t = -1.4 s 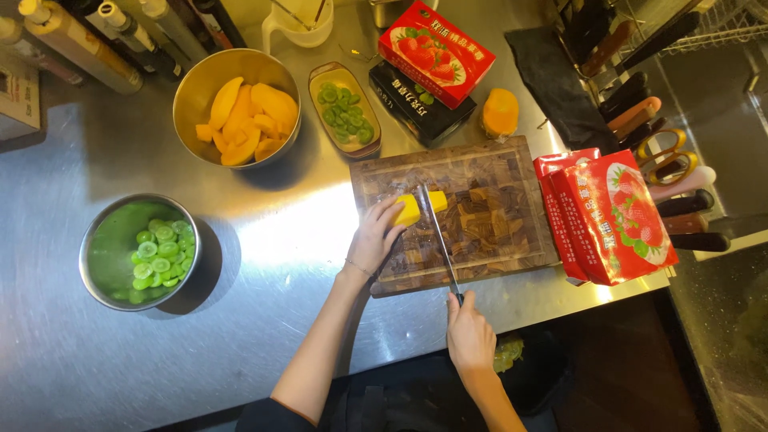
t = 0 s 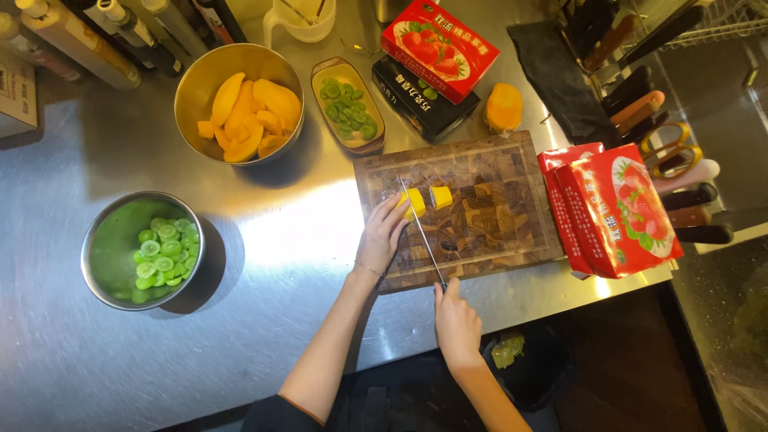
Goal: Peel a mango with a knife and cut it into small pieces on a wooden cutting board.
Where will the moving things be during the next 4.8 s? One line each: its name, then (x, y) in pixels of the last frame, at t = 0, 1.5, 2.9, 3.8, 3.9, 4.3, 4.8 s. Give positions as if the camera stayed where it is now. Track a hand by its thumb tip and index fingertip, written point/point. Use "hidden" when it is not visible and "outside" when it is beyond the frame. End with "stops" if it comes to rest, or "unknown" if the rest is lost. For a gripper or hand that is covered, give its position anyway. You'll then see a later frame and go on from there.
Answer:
kitchen knife with black handle: (424, 238) (422, 249) (513, 242) (499, 242) (502, 241) (511, 244) (462, 251)
small mango chunk: (442, 197) (442, 197) (479, 202) stops
left hand: (405, 222)/(407, 202) (395, 224)/(393, 211) (489, 211)/(479, 188) (484, 207)/(484, 192) (485, 208)/(484, 191) (428, 216)/(407, 181) (426, 208)/(412, 174)
right hand: (434, 287)/(451, 295) (430, 299)/(447, 303) (519, 294)/(529, 300) (512, 292)/(526, 301) (514, 291)/(527, 300) (519, 297)/(525, 302) (481, 301)/(491, 306)

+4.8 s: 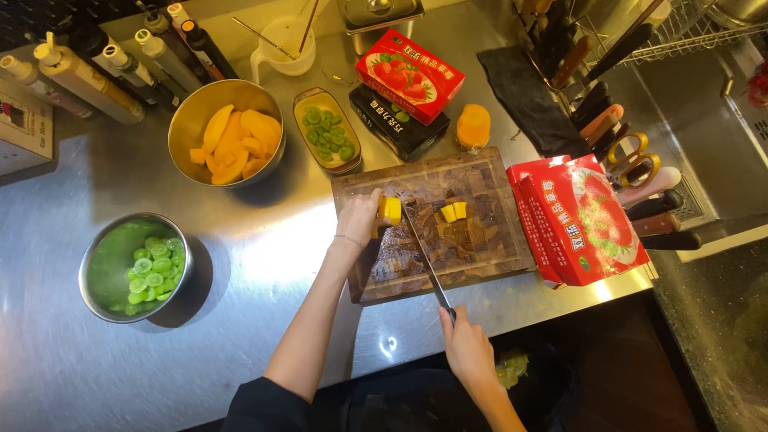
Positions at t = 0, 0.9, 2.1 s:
kitchen knife with black handle: (427, 264) (431, 252) (410, 253)
thick peeled mango piece: (390, 210) (415, 215) (407, 220)
left hand: (393, 223)/(380, 192) (411, 230)/(405, 208) (370, 239)/(364, 223)
right hand: (444, 312)/(457, 318) (444, 302)/(462, 312) (429, 303)/(447, 308)

